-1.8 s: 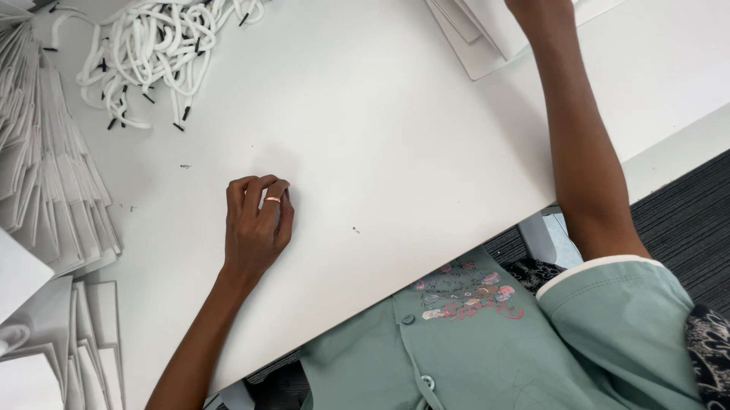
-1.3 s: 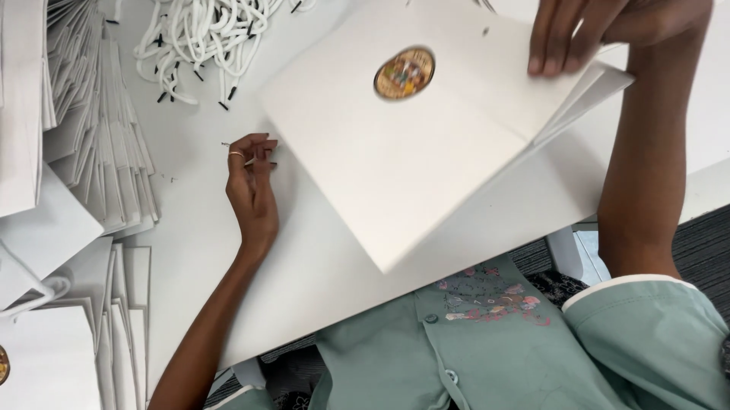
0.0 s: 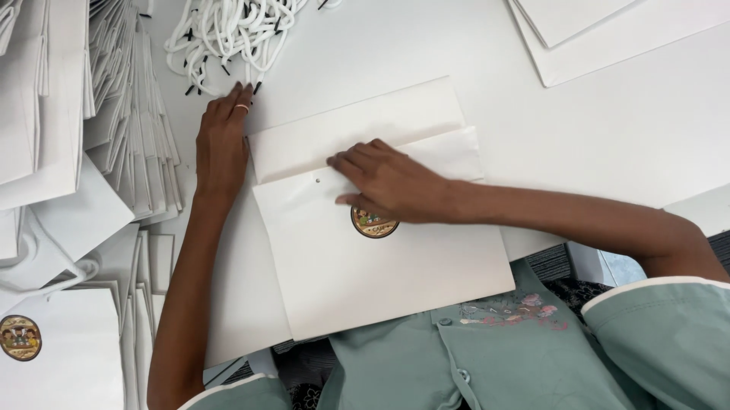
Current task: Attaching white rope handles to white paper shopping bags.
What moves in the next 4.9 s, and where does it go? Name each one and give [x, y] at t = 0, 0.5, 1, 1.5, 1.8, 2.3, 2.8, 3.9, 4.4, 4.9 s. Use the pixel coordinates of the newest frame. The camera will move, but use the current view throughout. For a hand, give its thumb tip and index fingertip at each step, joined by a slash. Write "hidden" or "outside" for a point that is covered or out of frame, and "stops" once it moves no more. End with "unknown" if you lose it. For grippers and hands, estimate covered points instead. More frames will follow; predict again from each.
white paper bag with round logo: [376, 211] [376, 213] [374, 210] [377, 208] [377, 209] [377, 209] [377, 209] [360, 218] [363, 217] [368, 221]
white rope handle with black tips: hidden hidden [319, 92] [323, 97] [351, 99] [493, 22] [484, 168] [373, 246] [370, 242] [369, 254]
left hand: [232, 124]/[245, 94] [253, 105]/[253, 87] [316, 135]/[320, 110] [336, 132]/[351, 129] [260, 91]/[271, 132] [254, 99]/[250, 120] [367, 266]/[394, 245] [384, 169]/[374, 155] [390, 177]/[384, 166] [384, 189]/[388, 170]
right hand: [345, 192]/[336, 163] [346, 192]/[333, 168] [349, 166]/[328, 126] [366, 173]/[351, 162] [448, 63]/[433, 66] [500, 6]/[480, 5] [530, 88]/[520, 100] [401, 166]/[409, 160] [401, 175]/[411, 161] [408, 193]/[429, 178]

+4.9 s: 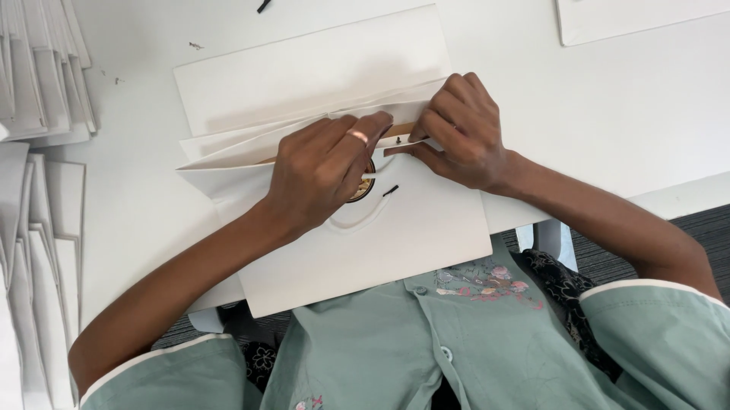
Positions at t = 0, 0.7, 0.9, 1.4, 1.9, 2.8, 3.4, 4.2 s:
white paper bag with round logo: [344, 177] [345, 175] [346, 176] [344, 177] [342, 165] [347, 171] [351, 161] [361, 161]
white rope handle with black tips: [340, 214] [330, 227] [327, 224] [327, 211] [398, 134] [344, 163] [351, 185] [400, 155]
left hand: [371, 141]/[382, 118] [386, 126]/[384, 126] [380, 123]/[377, 124] [376, 125]/[373, 130] [411, 198]/[399, 173] [294, 120]/[301, 113] [272, 144]/[263, 127] [278, 149]/[291, 139]
right hand: [394, 150]/[422, 136] [390, 155]/[415, 136] [397, 151]/[407, 137] [405, 157]/[400, 158] [414, 105]/[408, 100] [331, 135]/[330, 118] [304, 163]/[316, 154] [303, 170]/[310, 158]

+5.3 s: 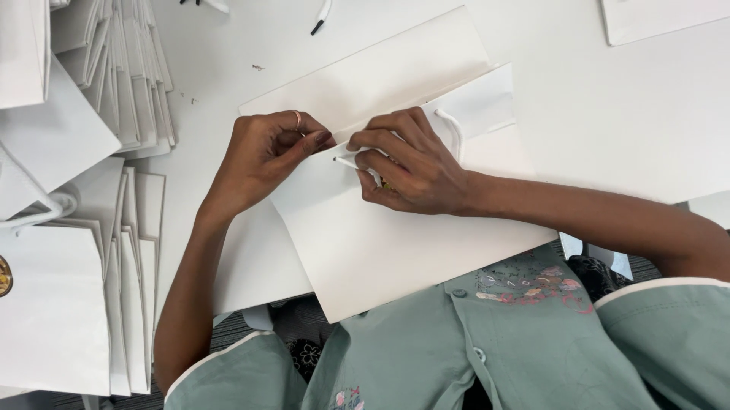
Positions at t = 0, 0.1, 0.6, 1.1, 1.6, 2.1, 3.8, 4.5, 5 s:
white paper bag with round logo: [401, 177] [398, 177] [403, 172] [403, 172] [403, 172] [403, 172] [409, 167] stops
white rope handle with black tips: [439, 165] [443, 147] [468, 178] stops
left hand: [321, 136]/[328, 137] [324, 120]/[330, 122] [324, 40]/[323, 2] [364, 44]/[364, 7] [370, 27]/outside [368, 23]/outside [424, 98]/[404, 64] [442, 147]/[446, 136] [449, 152]/[444, 153]
right hand: [363, 170]/[365, 164] [361, 160]/[364, 153] [415, 32]/[408, 15] [424, 42]/[407, 3] [431, 41]/[418, 1] [432, 39]/[420, 4] outside [464, 81]/[456, 82] [465, 95]/[455, 95]

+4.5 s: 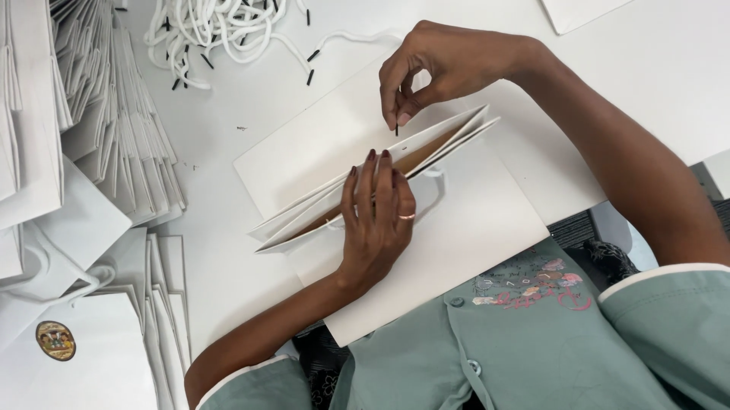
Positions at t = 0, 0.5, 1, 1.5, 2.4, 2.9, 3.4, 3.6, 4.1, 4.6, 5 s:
white rope handle with black tips: [386, 35] [387, 43] [385, 51] [386, 52] [386, 43] [401, 94] [405, 77] [395, 80] [361, 123] [357, 122] [363, 130]
left hand: [396, 184]/[395, 174] [404, 187]/[399, 189] [404, 186]/[400, 186] [404, 184]/[398, 184] [401, 182]/[402, 182] [379, 192]/[388, 169] [370, 200]/[384, 166] [365, 198]/[380, 168] [373, 209]/[399, 180] [379, 207]/[406, 180] [383, 213]/[408, 184]
right hand: [400, 122]/[393, 124] [405, 133]/[396, 135] [426, 153]/[401, 144] [414, 161]/[406, 153] [396, 102]/[398, 101] [351, 80]/[328, 68] [322, 58]/[323, 47] [310, 81]/[309, 70] [306, 192]/[304, 192] [305, 199]/[298, 199] [319, 219]/[303, 215]

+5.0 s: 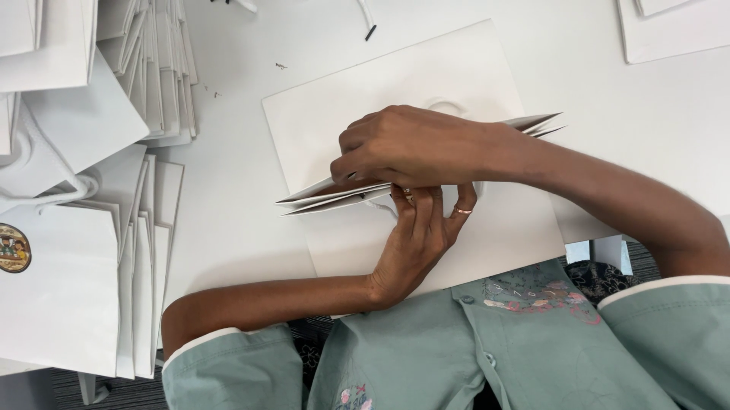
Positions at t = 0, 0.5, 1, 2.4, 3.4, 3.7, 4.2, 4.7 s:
white paper bag with round logo: [416, 173] [416, 176] [418, 174] [419, 175] [414, 178] [424, 180] [420, 177] [422, 156]
white rope handle with black tips: [477, 194] [477, 194] [477, 194] [477, 194] [477, 194] [477, 194] [428, 147] [421, 13]
white rope handle with black tips: [439, 104] [441, 107] [442, 106] [394, 139] [406, 100] [425, 133] [447, 84] outside
left hand: [421, 196]/[462, 174] [411, 197]/[463, 181] [421, 198]/[458, 176] [427, 194]/[464, 166] [440, 167]/[399, 119] [451, 191]/[407, 149] [450, 246]/[460, 179] [457, 196]/[442, 100]
right hand: [364, 183]/[346, 174] [369, 181]/[351, 171] [357, 194]/[354, 168] [351, 154]/[382, 157] [400, 81]/[434, 107] [464, 179]/[451, 141] [463, 133]/[448, 87] [480, 48]/outside

